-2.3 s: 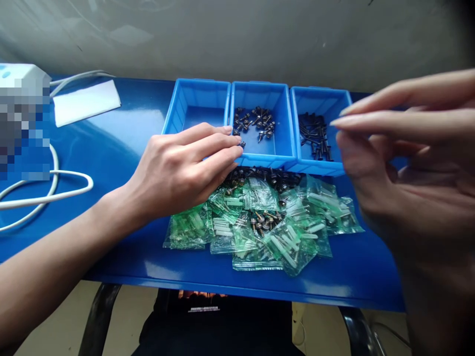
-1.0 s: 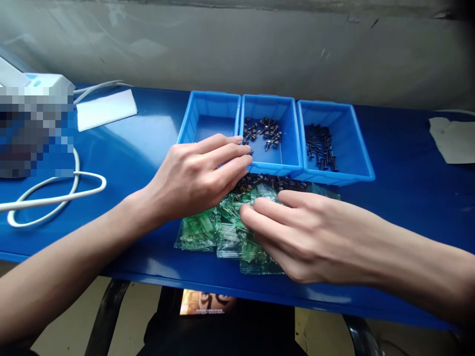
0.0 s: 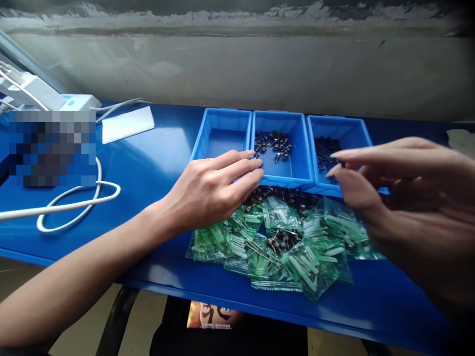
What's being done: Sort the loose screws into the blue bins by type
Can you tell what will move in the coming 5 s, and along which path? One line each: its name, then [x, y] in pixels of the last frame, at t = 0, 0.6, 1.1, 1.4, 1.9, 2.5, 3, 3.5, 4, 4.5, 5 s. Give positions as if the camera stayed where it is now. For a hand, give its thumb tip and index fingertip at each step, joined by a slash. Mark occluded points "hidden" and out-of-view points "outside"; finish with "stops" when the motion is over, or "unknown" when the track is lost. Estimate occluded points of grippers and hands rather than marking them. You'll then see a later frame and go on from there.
left hand: [252, 187]/[262, 174] [250, 184]/[263, 175] [253, 184]/[265, 176] [238, 162]/[256, 157] [233, 157]/[244, 153] [254, 198]/[258, 191] [253, 213]/[248, 208] [253, 207]/[245, 211] [246, 185]/[259, 178] [241, 182]/[255, 177] [242, 182]/[254, 177]
right hand: [318, 199]/[312, 184] [293, 233]/[286, 237] unknown

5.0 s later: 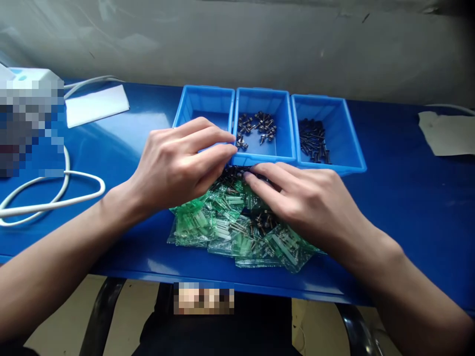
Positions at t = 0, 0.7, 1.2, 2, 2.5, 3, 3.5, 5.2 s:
dark wide-head screw: hidden [298, 147] [263, 185] hidden hidden hidden hidden hidden
right hand: [265, 180]/[253, 177] [304, 142]/[304, 137] [270, 180]/[265, 178] [273, 183]/[257, 174] [271, 187]/[257, 183] [282, 181]/[270, 186] [284, 181]/[271, 186] unknown

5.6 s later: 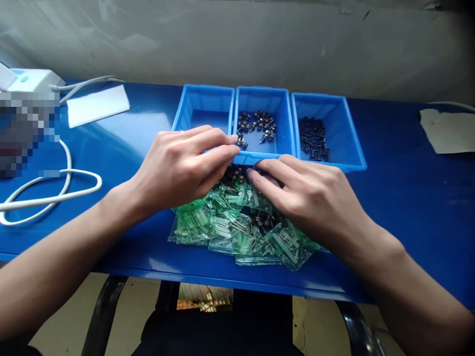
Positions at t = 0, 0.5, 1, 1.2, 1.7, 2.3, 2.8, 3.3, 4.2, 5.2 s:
right hand: [268, 177]/[258, 177] [280, 156]/[272, 148] [239, 197]/[233, 199] [252, 183]/[242, 182] [242, 187]/[235, 190] [249, 180]/[239, 188] [239, 192]/[224, 181] [319, 147]/[311, 129] [265, 202]/[265, 200] [303, 148]/[302, 99]

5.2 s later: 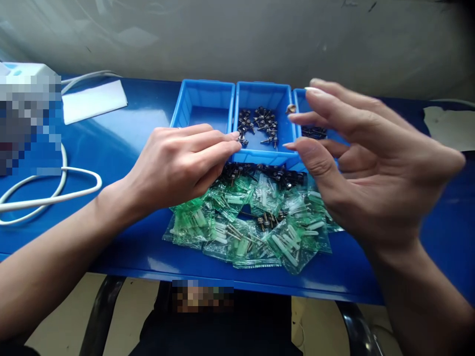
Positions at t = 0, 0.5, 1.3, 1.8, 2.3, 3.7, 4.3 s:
dark wide-head screw: hidden hidden [258, 225] [262, 197] hidden hidden hidden
left hand: [226, 160]/[243, 148] [225, 158]/[242, 148] [226, 158]/[243, 149] [226, 160]/[244, 153] [226, 160]/[242, 152] [227, 159]/[240, 151] [212, 140]/[237, 132]
right hand: [307, 146]/[307, 93] [261, 210]/[244, 211] [271, 217]/[269, 222] [275, 201]/[274, 204] [283, 217]/[270, 224] [297, 125]/[300, 101] [244, 179]/[229, 182]

